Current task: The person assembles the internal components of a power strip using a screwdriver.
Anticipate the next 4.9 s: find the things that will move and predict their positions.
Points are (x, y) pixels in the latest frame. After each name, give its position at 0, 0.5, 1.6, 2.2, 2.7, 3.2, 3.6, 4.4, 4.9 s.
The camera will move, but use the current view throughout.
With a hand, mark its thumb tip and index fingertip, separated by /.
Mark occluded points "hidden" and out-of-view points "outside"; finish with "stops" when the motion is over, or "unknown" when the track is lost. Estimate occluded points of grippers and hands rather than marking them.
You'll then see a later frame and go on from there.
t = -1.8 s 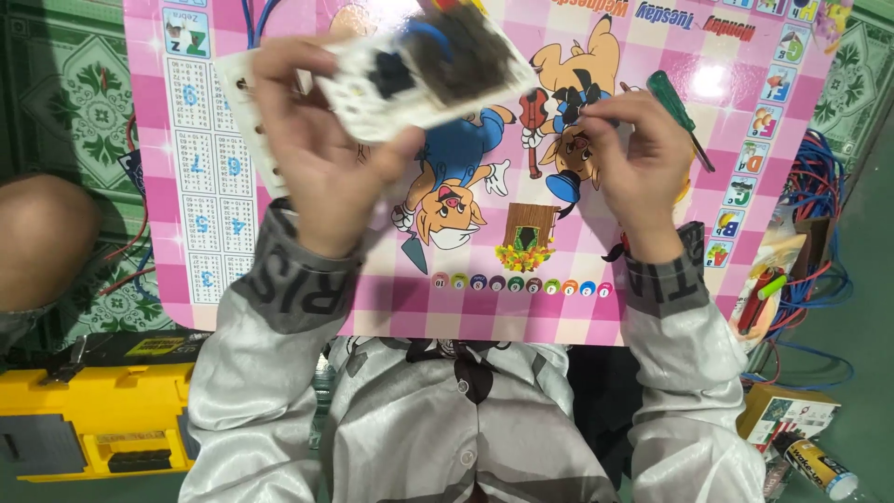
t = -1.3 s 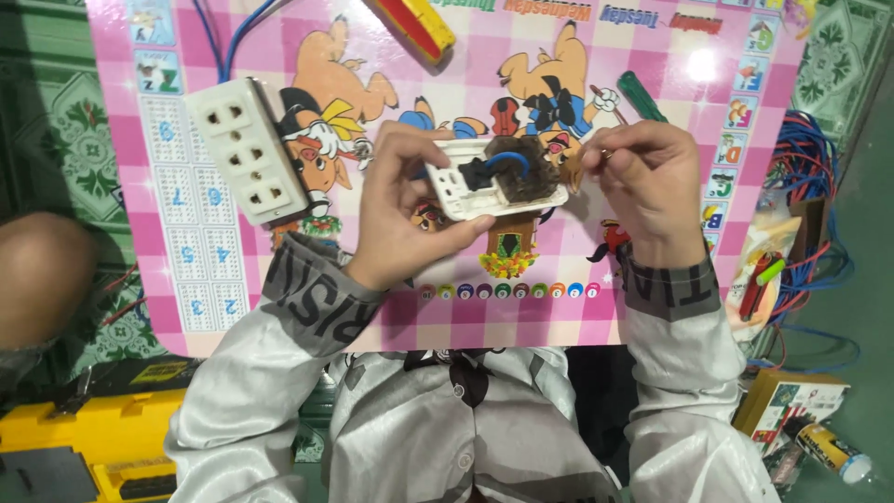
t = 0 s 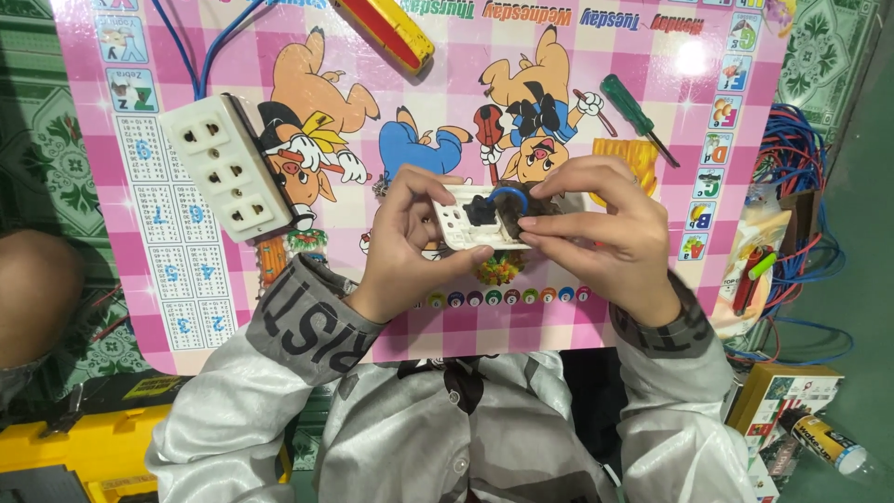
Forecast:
white switch plate with brown module and blue wire: (503, 217) (502, 219) (475, 227) (479, 231) (486, 246) (468, 224) (465, 216) (491, 183) (487, 186)
green-handled screwdriver: (638, 119) (638, 119) (638, 119) (638, 119) (645, 107) (591, 285) (570, 276) (608, 160) (615, 239)
left hand: (485, 250)/(447, 203) (488, 256)/(447, 203) (509, 277)/(447, 156) (482, 252)/(449, 158) (489, 252)/(476, 173) (468, 231)/(438, 152) (474, 228)/(428, 154) (494, 188)/(446, 120) (495, 204)/(452, 136)
right hand: (522, 224)/(525, 223) (520, 235)/(517, 203) (492, 250)/(489, 224) (533, 206)/(502, 205) (625, 99)/(635, 88) (630, 336)/(651, 316) (581, 313)/(602, 296) (670, 152)/(643, 139) (616, 247)/(618, 231)

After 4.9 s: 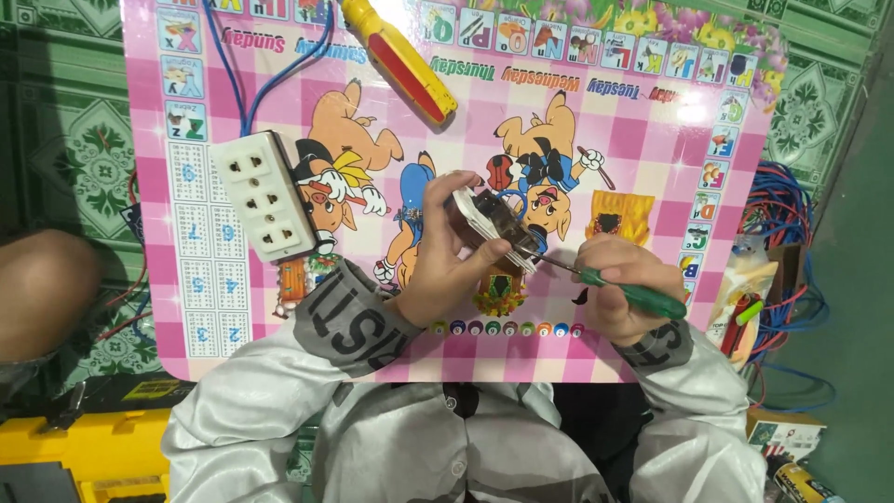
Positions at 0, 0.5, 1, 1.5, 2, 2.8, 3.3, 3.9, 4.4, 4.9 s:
green-handled screwdriver: (609, 284) (594, 287) (582, 312) (570, 284) (599, 279) (584, 277) (583, 278) (580, 285) (571, 282) (576, 277)
right hand: (610, 291)/(612, 277) (578, 286)/(588, 281) (553, 298)/(562, 291) (508, 280)/(545, 272) (564, 281)/(562, 260) (546, 263)/(554, 259) (576, 307)/(567, 266) (532, 308)/(547, 288) (543, 290)/(574, 277) (539, 303)/(562, 288)

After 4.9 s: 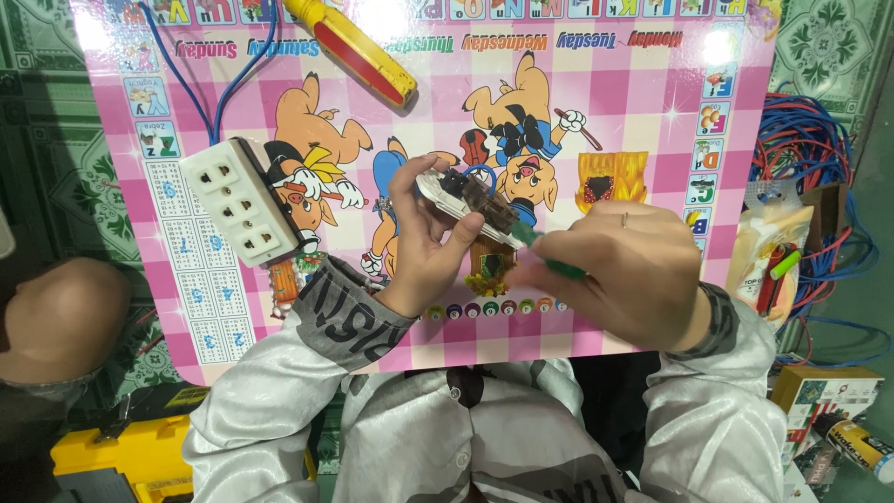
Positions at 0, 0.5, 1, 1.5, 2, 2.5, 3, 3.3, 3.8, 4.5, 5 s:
right hand: (511, 280)/(538, 262) (541, 236)/(540, 232) (531, 260)/(544, 242) (518, 301)/(527, 261) (523, 249)/(567, 247) (526, 266)/(547, 234) (506, 260)/(520, 207) (532, 265)/(533, 235) (510, 239)/(546, 235) (509, 247)/(533, 241) (505, 253)/(534, 254)

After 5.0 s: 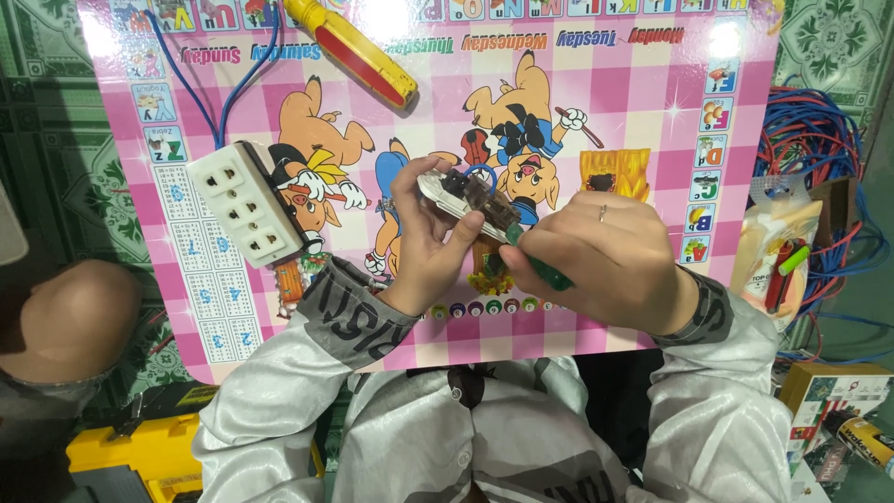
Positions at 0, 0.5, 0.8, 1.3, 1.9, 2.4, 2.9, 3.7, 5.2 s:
green-handled screwdriver: (538, 261) (526, 263) (537, 257) (545, 252) (538, 223) (547, 222) (549, 252) (533, 227) (544, 227)
left hand: (474, 214)/(436, 164) (475, 213)/(436, 165) (480, 217)/(437, 168) (479, 209)/(442, 164) (482, 209)/(440, 162) (475, 204)/(440, 161) (482, 206)/(442, 154) (484, 209)/(447, 159) (471, 204)/(441, 140)
right hand: (505, 252)/(534, 252) (491, 259)/(532, 252) (489, 264)/(504, 234) (515, 265)/(530, 235) (501, 213)/(531, 211) (505, 224)/(531, 196) (490, 231)/(527, 240) (515, 237)/(512, 215) (517, 222)/(515, 212)

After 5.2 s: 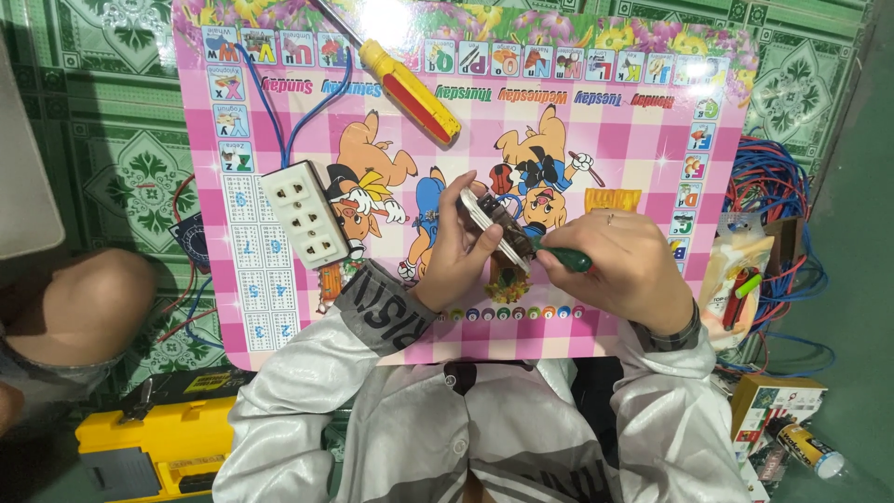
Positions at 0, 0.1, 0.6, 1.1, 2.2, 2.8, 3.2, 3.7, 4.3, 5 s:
white switch plate with brown module and blue wire: (496, 229) (495, 229) (496, 228) (494, 229) (494, 229) (503, 230) (499, 236) (491, 250) (476, 234) (471, 231)
green-handled screwdriver: (562, 257) (562, 258) (562, 259) (559, 261) (551, 265) (570, 265) (576, 253) (554, 276) (544, 277) (533, 257)
left hand: (496, 230)/(473, 174) (496, 229)/(472, 173) (494, 227)/(471, 172) (492, 228)/(469, 173) (496, 232)/(471, 186) (507, 232)/(480, 188) (502, 230)/(476, 189) (500, 239)/(468, 181) (481, 223)/(447, 161) (479, 220)/(455, 159)
right hand: (541, 252)/(540, 244) (541, 253)/(542, 247) (541, 252)/(542, 248) (539, 256)/(539, 249) (514, 267)/(527, 256) (544, 251)/(566, 261) (551, 223)/(576, 256) (530, 285)/(546, 256) (523, 281)/(539, 282) (509, 284)/(521, 244)

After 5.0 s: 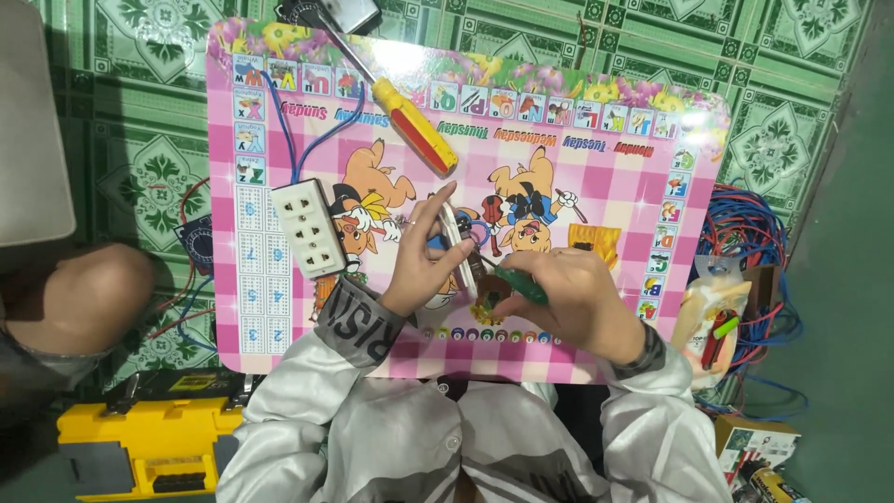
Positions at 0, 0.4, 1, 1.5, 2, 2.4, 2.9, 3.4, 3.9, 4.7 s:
green-handled screwdriver: (515, 279) (516, 282) (520, 283) (537, 278) (525, 272) (525, 276) (524, 285) (520, 283) (523, 283) (515, 291)
right hand: (492, 302)/(506, 267) (504, 287)/(519, 286) (488, 285)/(494, 273) (518, 282)/(520, 271) (508, 276)/(509, 265) (506, 282)/(507, 267) (505, 287)/(505, 275) (497, 273)/(517, 275) (510, 297)/(501, 278) (500, 293)/(497, 285)

